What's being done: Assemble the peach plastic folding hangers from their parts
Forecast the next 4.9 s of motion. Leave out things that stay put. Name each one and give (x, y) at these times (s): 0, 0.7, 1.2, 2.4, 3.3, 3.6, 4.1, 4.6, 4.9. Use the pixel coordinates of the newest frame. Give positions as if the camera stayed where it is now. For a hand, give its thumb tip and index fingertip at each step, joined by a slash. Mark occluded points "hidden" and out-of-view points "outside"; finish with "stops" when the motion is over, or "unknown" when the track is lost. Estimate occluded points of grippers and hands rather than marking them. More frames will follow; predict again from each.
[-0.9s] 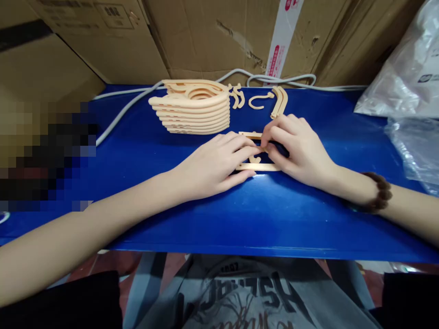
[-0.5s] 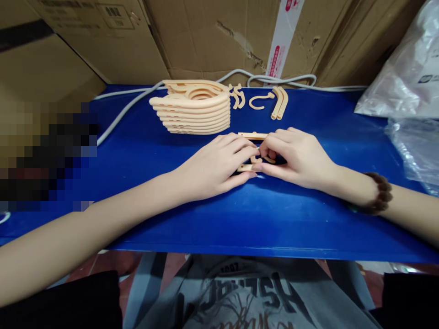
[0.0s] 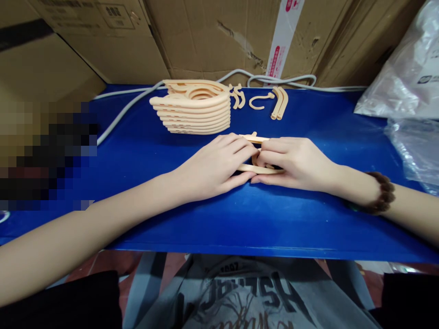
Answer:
peach hanger arm frame: (270, 155) (271, 156) (271, 156) (271, 145) (271, 147) (271, 147) (271, 145) (273, 132) (276, 132)
peach hanger centre piece with hook: (251, 159) (247, 146) (246, 145) (246, 161) (244, 162) (244, 162) (245, 162) (245, 161) (244, 155)
left hand: (255, 172)/(256, 160) (250, 168)/(258, 161) (251, 167)/(254, 164) (255, 160)/(251, 158) (254, 159)/(250, 157) (253, 159)/(251, 158) (253, 157)/(249, 156) (254, 152)/(252, 149) (257, 158)/(263, 156)
right hand: (253, 181)/(266, 173) (252, 171)/(270, 167) (252, 172)/(269, 167) (255, 164)/(264, 158) (255, 162)/(263, 156) (254, 163)/(260, 152) (256, 160)/(264, 161) (258, 155)/(261, 155) (262, 147)/(261, 148)

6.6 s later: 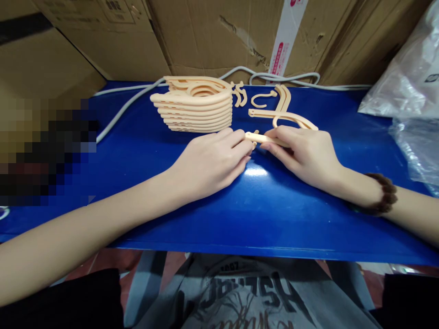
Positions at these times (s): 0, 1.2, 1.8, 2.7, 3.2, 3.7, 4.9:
peach hanger centre piece with hook: (246, 151) (240, 160) (242, 159) (245, 159) (247, 161) (244, 150) (238, 142)
left hand: (249, 155)/(245, 154) (232, 149)/(228, 146) (231, 152)/(227, 153) (251, 159)/(250, 148) (253, 165)/(255, 155) (240, 153)/(252, 152) (248, 146)/(233, 150)

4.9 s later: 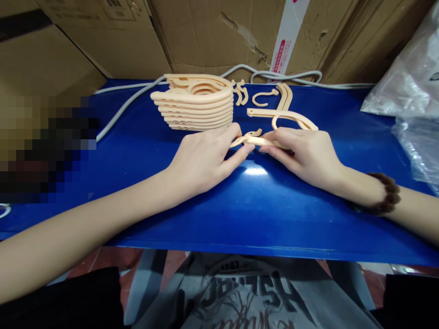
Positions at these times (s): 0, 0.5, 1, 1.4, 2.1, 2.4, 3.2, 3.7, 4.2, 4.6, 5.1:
peach hanger arm frame: (280, 125) (279, 126) (279, 126) (278, 127) (277, 128) (277, 128) (276, 130) (275, 131) stops
peach hanger centre piece with hook: (239, 141) (242, 145) (242, 146) (242, 145) (242, 146) (242, 146) (242, 146) (242, 149) stops
left hand: (250, 145)/(234, 149) (246, 142)/(233, 149) (243, 141)/(232, 147) (243, 142)/(232, 147) (244, 143)/(233, 147) (246, 146)/(234, 149) (247, 151)/(235, 150) (245, 155)/(235, 149) stops
right hand: (262, 146)/(259, 144) (261, 146)/(257, 144) (262, 148)/(256, 143) (261, 147)/(256, 144) (261, 148)/(257, 146) (262, 148)/(258, 147) (261, 149)/(259, 147) (261, 152)/(259, 149) (260, 152)/(261, 152) stops

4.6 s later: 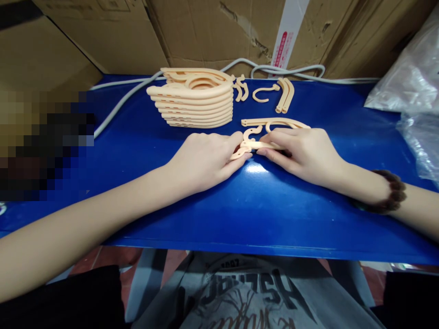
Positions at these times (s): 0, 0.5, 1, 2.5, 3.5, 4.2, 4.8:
peach hanger arm frame: (275, 131) (275, 131) (277, 125) (272, 130) (270, 137) stops
peach hanger centre piece with hook: (242, 148) (242, 148) (240, 139) (245, 145) stops
left hand: (246, 153)/(234, 148) (245, 155)/(236, 146) (246, 139)/(228, 143) (247, 158)/(235, 151) stops
right hand: (260, 149)/(264, 151) (260, 149)/(264, 151) (262, 146)/(261, 146) (260, 155)/(258, 149) (259, 158)/(259, 155) stops

